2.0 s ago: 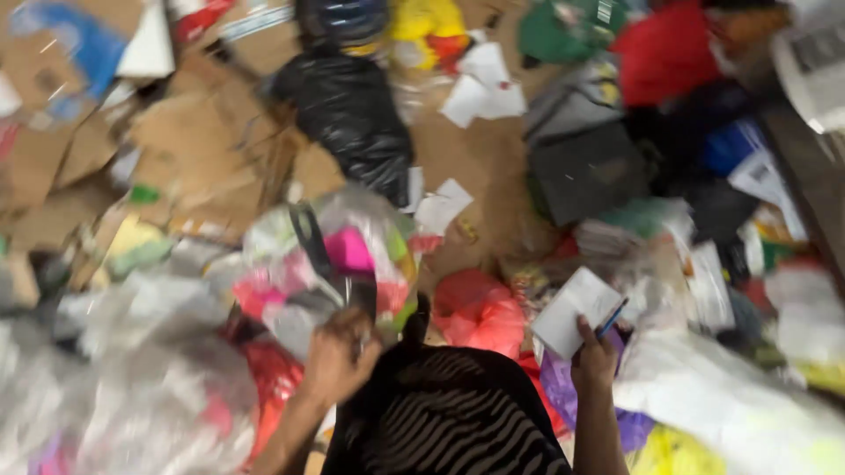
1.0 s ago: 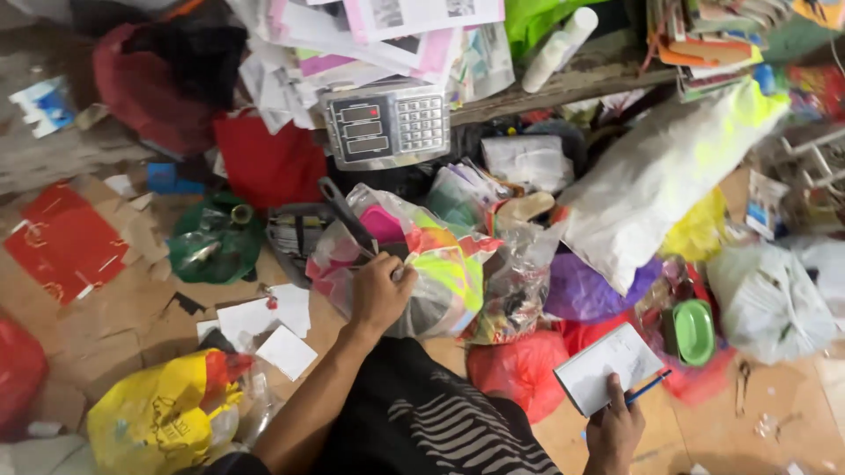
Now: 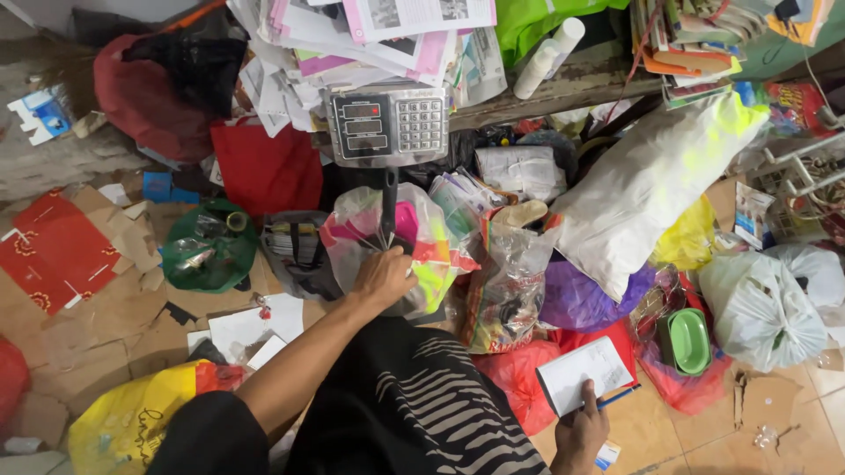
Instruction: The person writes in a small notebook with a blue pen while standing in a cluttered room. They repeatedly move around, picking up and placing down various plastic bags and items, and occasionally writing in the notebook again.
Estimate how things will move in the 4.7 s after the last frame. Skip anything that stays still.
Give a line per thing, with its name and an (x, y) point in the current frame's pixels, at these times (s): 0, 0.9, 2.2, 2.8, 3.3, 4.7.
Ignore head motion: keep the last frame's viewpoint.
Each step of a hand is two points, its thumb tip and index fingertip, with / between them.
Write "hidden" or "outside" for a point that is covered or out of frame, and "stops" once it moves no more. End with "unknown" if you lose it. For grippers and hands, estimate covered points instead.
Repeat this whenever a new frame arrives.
small white notebook: (585, 376) (449, 302) (389, 290) (405, 306) (283, 244) (448, 395)
blue pen: (610, 398) (486, 287) (442, 328) (469, 332) (496, 337) (537, 397)
clear bag of colorful plastic items: (393, 248) (391, 229) stops
left hand: (415, 275)/(404, 270) (431, 284)/(445, 281) (372, 293)/(379, 264) (386, 300)/(403, 283) (265, 254)/(267, 235) (429, 391)/(429, 369)
right hand: (593, 384)/(589, 378) (465, 304)/(462, 305) (395, 298)/(401, 293) (440, 282)/(442, 271) (464, 299)/(462, 289) (516, 386)/(514, 367)

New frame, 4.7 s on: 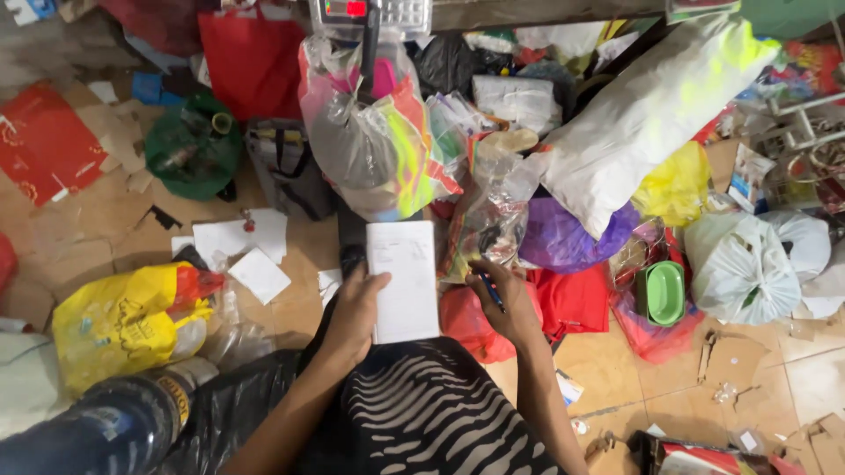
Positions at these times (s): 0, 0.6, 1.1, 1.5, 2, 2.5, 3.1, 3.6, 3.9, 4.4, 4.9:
small white notebook: (403, 281) (415, 253) (225, 202) (233, 192) (323, 197) (339, 196) (302, 182) (307, 184) (308, 188) (298, 186) (310, 193)
blue pen: (490, 290) (531, 299) (358, 245) (260, 230) (341, 242) (351, 257) (327, 248) (341, 259) (332, 255) stops
left hand: (382, 273)/(388, 257) (400, 251)/(409, 232) (206, 208)/(216, 183) (195, 195)/(213, 170) (294, 212)/(303, 176) (306, 211)/(324, 175) (283, 207)/(261, 163) (282, 210)/(272, 183) (288, 215)/(272, 172) (277, 212)/(264, 186) (284, 219)/(284, 173)
right hand: (470, 277)/(472, 262) (509, 272)/(512, 261) (339, 227)/(344, 215) (242, 210)/(244, 182) (321, 204)/(323, 191) (325, 212)/(333, 202) (297, 204)/(306, 195) (306, 208)/(313, 193) (292, 203)/(305, 191) (284, 202)/(296, 195) (291, 202)/(303, 198)

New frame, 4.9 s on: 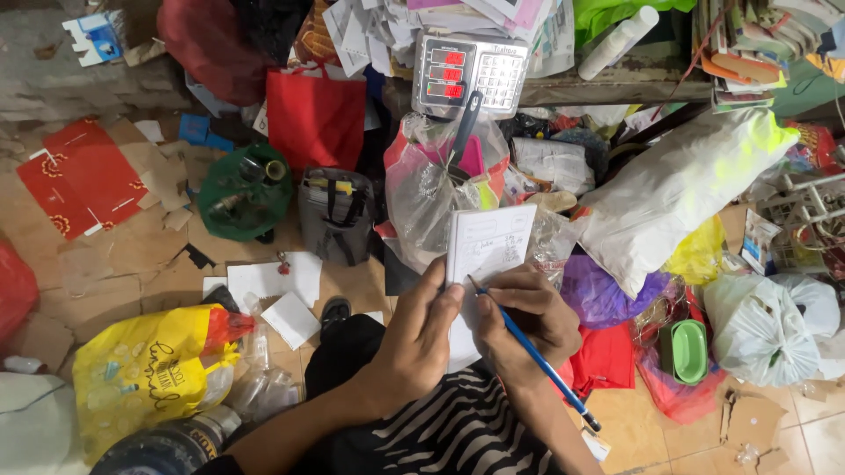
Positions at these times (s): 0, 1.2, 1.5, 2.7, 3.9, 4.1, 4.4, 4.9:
small white notebook: (485, 282) (477, 284) (478, 286) (457, 286) (455, 289) stops
left hand: (459, 306)/(457, 261) (455, 310)/(449, 283) (455, 309)/(447, 283) (454, 296)/(437, 249) (453, 297)/(437, 249) (454, 297)/(441, 255) stops

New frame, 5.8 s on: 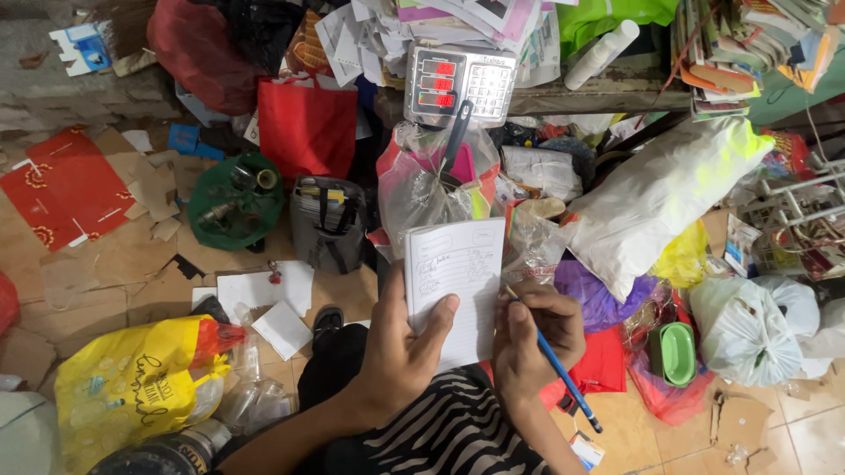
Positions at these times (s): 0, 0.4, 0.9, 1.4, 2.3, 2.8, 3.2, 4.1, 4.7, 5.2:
small white notebook: (453, 296) (450, 296) (453, 299) (449, 300) (449, 297) (459, 302) (395, 355) (433, 298) (453, 313) (547, 383)
blue pen: (553, 359) (537, 360) (541, 356) (538, 359) (545, 345) (549, 336) (494, 256) (504, 439) outside outside
clear bag of colorful plastic items: (437, 195) (437, 195) (437, 195) (437, 195) (437, 195) (437, 195) (431, 205) (509, 370) outside outside
left hand: (454, 304)/(443, 266) (449, 303)/(437, 265) (454, 308)/(441, 265) (448, 306)/(438, 266) (448, 302)/(436, 259) (460, 303)/(444, 272) (391, 351)/(382, 331) (437, 295)/(441, 278) (445, 298)/(463, 287) (554, 385)/(562, 368)
right hand: (520, 305)/(529, 303) (494, 302)/(507, 298) (500, 297)/(512, 295) (493, 301)/(503, 300) (505, 293)/(505, 271) (493, 327)/(482, 322) (486, 253)/(478, 237) (501, 440)/(506, 446) outside outside

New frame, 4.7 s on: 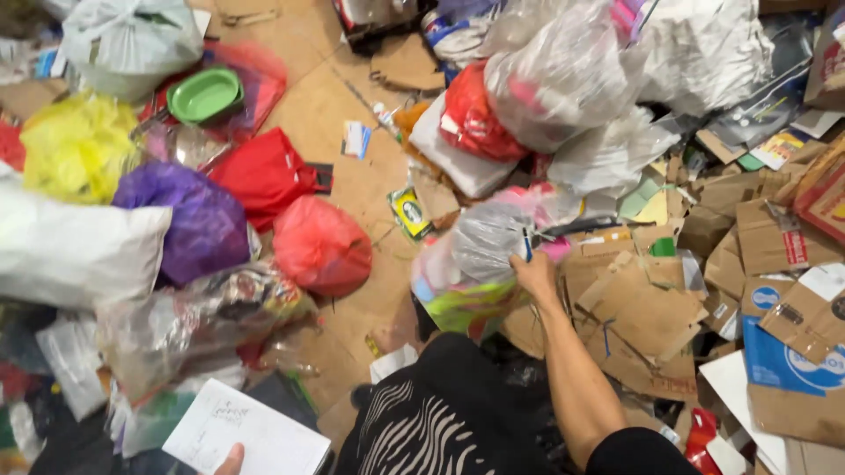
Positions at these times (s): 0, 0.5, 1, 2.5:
small white notebook: (247, 437) (274, 344) (242, 435) outside
blue pen: (527, 245) (624, 217) (446, 301) outside
clear bag of colorful plastic items: (486, 257) (523, 243) (523, 243) hidden
left hand: (225, 472)/(208, 440) (270, 345)/(254, 320) (229, 438)/(214, 410) outside
right hand: (512, 255)/(518, 258) (606, 216)/(601, 218) (444, 313)/(443, 309) (250, 471)/(251, 462)

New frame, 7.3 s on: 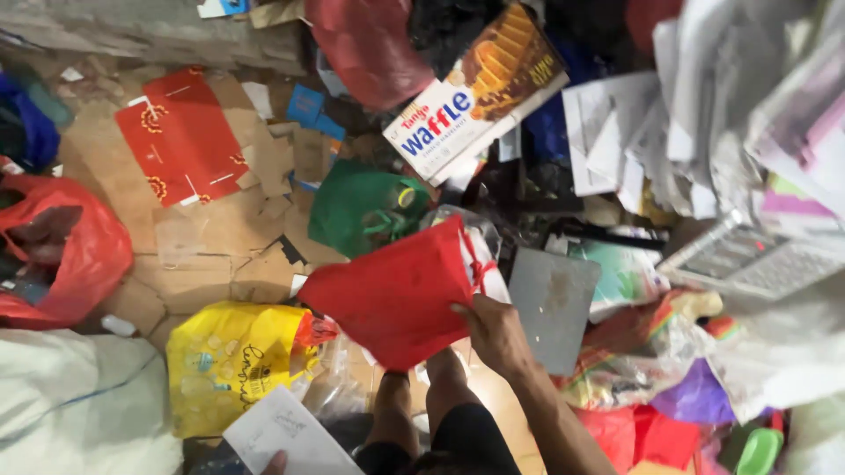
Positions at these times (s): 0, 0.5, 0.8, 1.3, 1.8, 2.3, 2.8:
small white notebook: hidden (305, 414) (305, 433) outside outside outside outside
red fabric tote bag: (400, 297) (502, 368) (539, 330) (593, 341) stops
right hand: (458, 309)/(479, 321) (518, 368)/(523, 380) (555, 335)/(559, 348) (623, 302)/(619, 301) (620, 406)/(602, 393) outside/(656, 472) outside

